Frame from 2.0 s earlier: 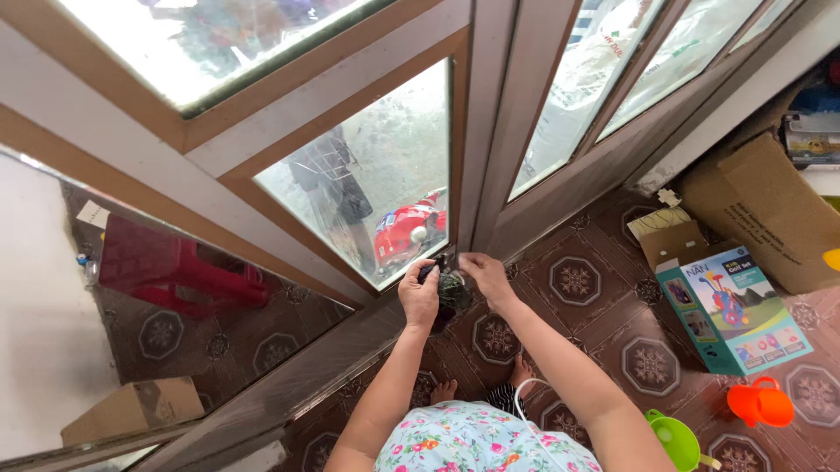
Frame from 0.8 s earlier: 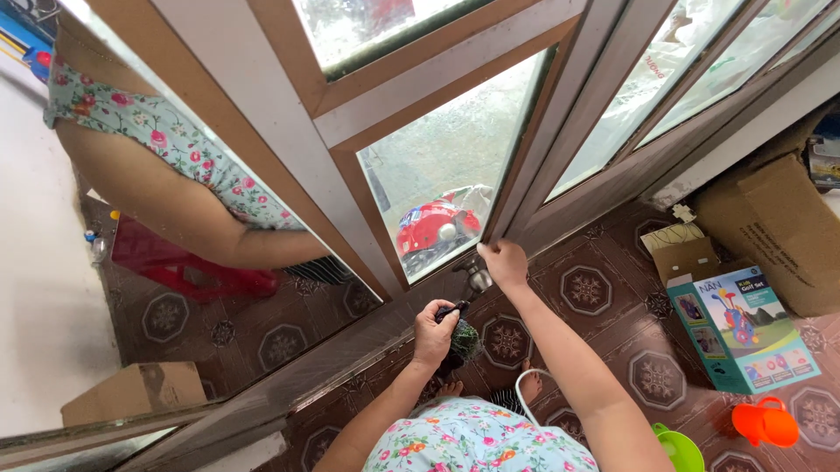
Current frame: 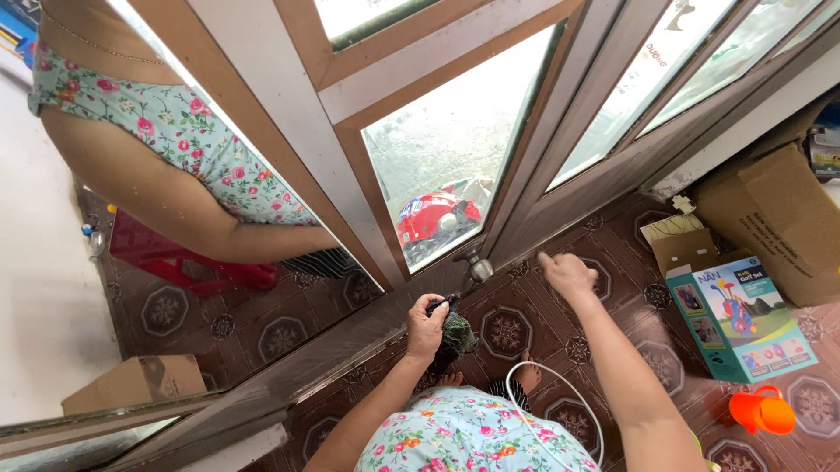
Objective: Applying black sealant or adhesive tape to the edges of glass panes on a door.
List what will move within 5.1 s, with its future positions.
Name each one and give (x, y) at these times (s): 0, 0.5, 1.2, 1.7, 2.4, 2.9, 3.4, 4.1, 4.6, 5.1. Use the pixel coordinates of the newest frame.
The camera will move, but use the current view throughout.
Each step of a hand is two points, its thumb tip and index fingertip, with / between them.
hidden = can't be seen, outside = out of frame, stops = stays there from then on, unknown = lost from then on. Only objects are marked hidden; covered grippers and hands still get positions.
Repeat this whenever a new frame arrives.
dark cloth wrapped around a pointed tool: (453, 326) (463, 300) (367, 290) (333, 275) (292, 246) (223, 240) (224, 239) (235, 234) (309, 265) (333, 282)
left hand: (447, 303)/(446, 304) (469, 306)/(460, 281) (316, 318)/(290, 287) (265, 280)/(267, 270) (229, 274)/(116, 264) (217, 251)/(34, 192) (154, 212)/(52, 162) (142, 221)/(81, 162) (148, 225)/(92, 168) (159, 227)/(111, 169)
right hand: (540, 258)/(550, 276) (458, 296)/(455, 283) (346, 273)/(340, 262) (305, 281)/(289, 262) (251, 234)/(240, 216) (187, 216)/(198, 200) (190, 213)/(202, 201) (201, 229)/(221, 215) (292, 267)/(289, 253) (317, 283)/(320, 272)

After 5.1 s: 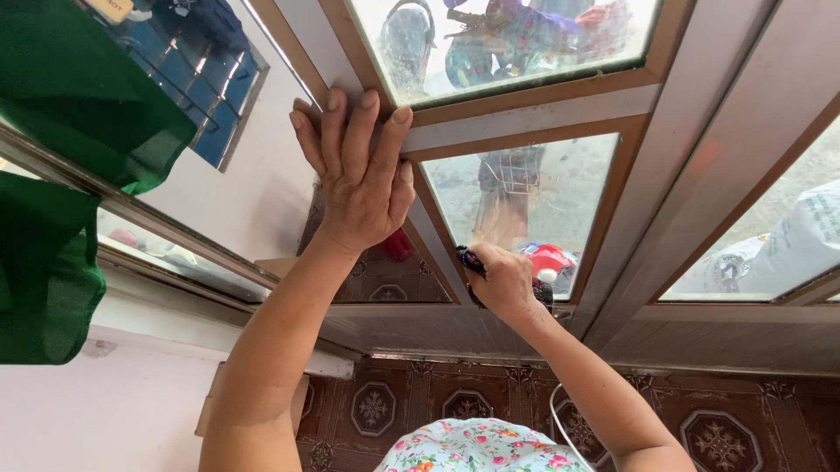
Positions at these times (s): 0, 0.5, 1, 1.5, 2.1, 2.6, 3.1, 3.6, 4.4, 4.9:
dark cloth wrapped around a pointed tool: (476, 269) (490, 290) (490, 300) (500, 321) (517, 335) (521, 336) (519, 337) (512, 320) (486, 313) (503, 319)
left hand: (405, 161)/(406, 114) (411, 166)/(410, 121) (411, 165)/(408, 116) (408, 179)/(401, 123) (404, 180)/(395, 123) (479, 326)/(481, 306) (485, 329)/(484, 325) (432, 387)/(426, 355) (402, 425)/(406, 401) (394, 423)/(394, 425)
right hand: (464, 263)/(471, 255) (476, 284)/(483, 279) (477, 294)/(485, 291) (495, 309)/(493, 305) (500, 312)/(504, 315) (504, 318)/(507, 320) (501, 323)/(505, 323) (500, 305)/(504, 299) (478, 297)/(482, 290) (499, 314)/(497, 304)

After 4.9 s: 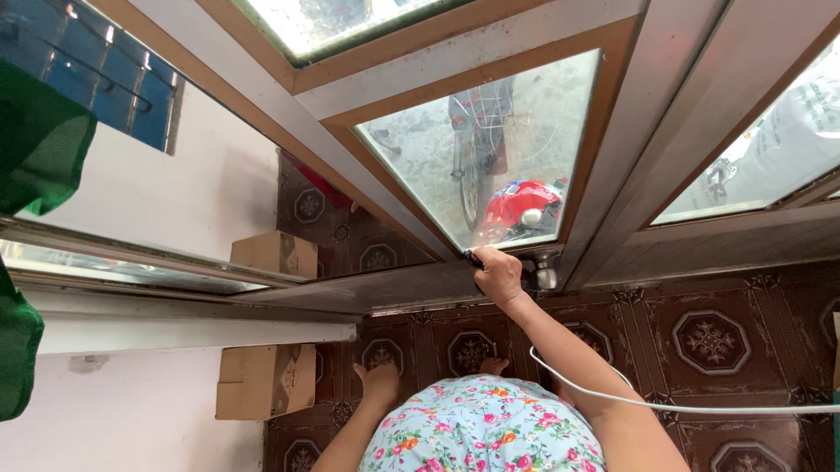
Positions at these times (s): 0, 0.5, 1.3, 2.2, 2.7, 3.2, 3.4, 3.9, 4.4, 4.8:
dark cloth wrapped around a pointed tool: (480, 266) (483, 267) (474, 272) (520, 298) (713, 186) (734, 80) (736, 83) (719, 116) (699, 113) (695, 123)
left hand: (390, 382)/(390, 383) (391, 385)/(400, 363) (419, 361)/(423, 343) (483, 278)/(484, 281) (613, 169)/(674, 66) (612, 131)/outside (614, 133)/outside (608, 135)/outside (599, 134)/outside (605, 136)/outside
right hand: (476, 261)/(472, 252) (478, 259)/(479, 252) (466, 261)/(464, 252) (508, 282)/(507, 277) (710, 152)/(727, 148) (739, 27)/(766, 13) (730, 34)/(760, 16) (741, 35)/(745, 34) (716, 35)/(726, 33) (697, 66)/(726, 34)

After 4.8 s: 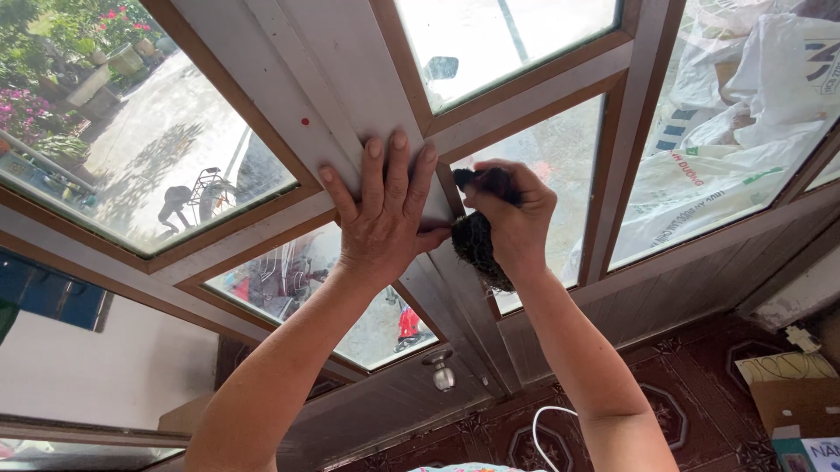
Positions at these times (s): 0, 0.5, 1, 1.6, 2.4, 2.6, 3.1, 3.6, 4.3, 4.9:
dark cloth wrapped around a pointed tool: (480, 223) (477, 221) (477, 221) (478, 214) (479, 220) (492, 226) (508, 259) (512, 278) (515, 306) (521, 311)
right hand: (468, 191)/(473, 174) (470, 182)/(473, 179) (472, 182)/(476, 175) (470, 186)/(474, 174) (464, 192)/(467, 179) (472, 197)/(471, 187) (487, 239)/(482, 226) (494, 261)/(488, 252) (506, 293)/(498, 287) (511, 298)/(505, 292)

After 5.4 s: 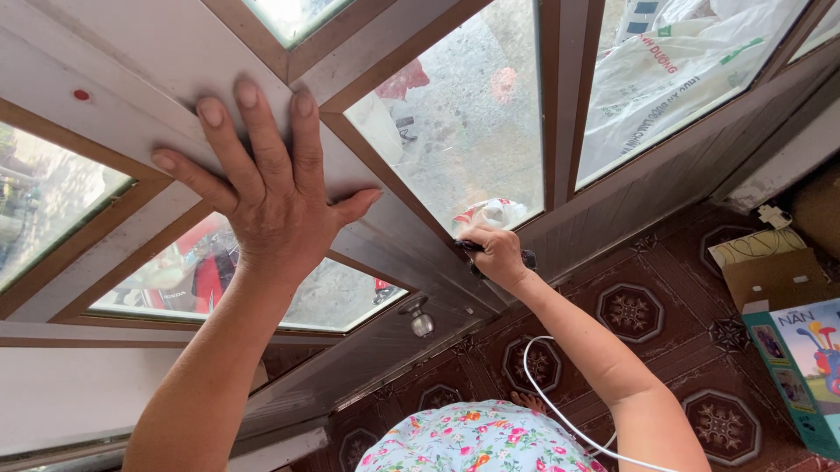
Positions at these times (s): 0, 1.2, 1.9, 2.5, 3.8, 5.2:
dark cloth wrapped around a pointed tool: (476, 256) (482, 258) (495, 263) (501, 266) (517, 273) (523, 271)
left hand: (363, 205)/(299, 107) (359, 205)/(296, 109) (360, 204)/(299, 116) (388, 202)/(350, 117) (477, 272)/(485, 275) (477, 278)/(479, 279)
right hand: (464, 244)/(459, 240) (487, 250)/(477, 251) (493, 254)/(486, 247) (495, 253)/(494, 246) (509, 263)/(508, 257) (511, 257)/(512, 256)

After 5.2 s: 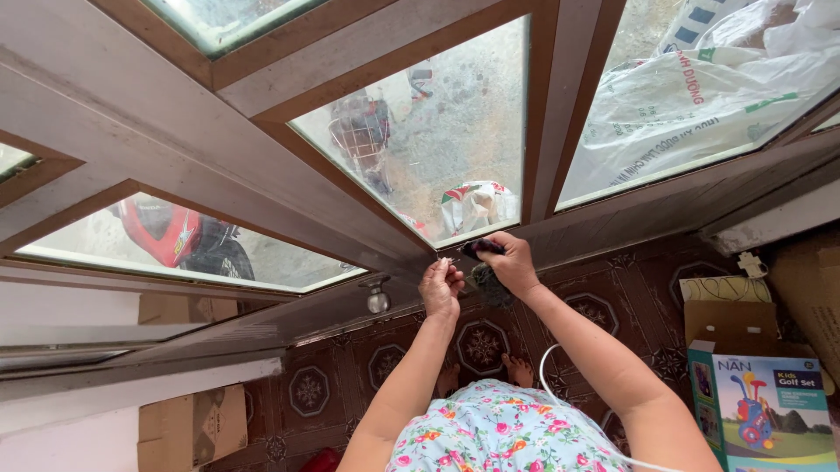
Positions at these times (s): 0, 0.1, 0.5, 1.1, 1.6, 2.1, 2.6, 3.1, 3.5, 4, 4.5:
dark cloth wrapped around a pointed tool: (486, 266) (491, 264) (491, 264) (451, 259) (445, 259) (446, 259) (452, 255) (450, 255) (453, 254) (457, 274) (473, 296)
left hand: (443, 258)/(445, 260) (444, 261)/(447, 262) (454, 282)/(459, 294) (449, 345)/(451, 339) (451, 370)/(449, 356) (449, 368)/(444, 355) (445, 356)/(445, 347) (446, 353)/(447, 344) (445, 349)/(445, 341) (446, 282)/(451, 277) (430, 278)/(435, 289)
right hand: (477, 250)/(479, 248) (485, 248)/(485, 244) (482, 249)/(480, 241) (443, 264)/(435, 251) (429, 253)/(430, 247) (435, 254)/(436, 250) (442, 249)/(442, 244) (439, 249)/(443, 246) (443, 250)/(443, 244) (450, 261)/(451, 254) (456, 280)/(456, 272)

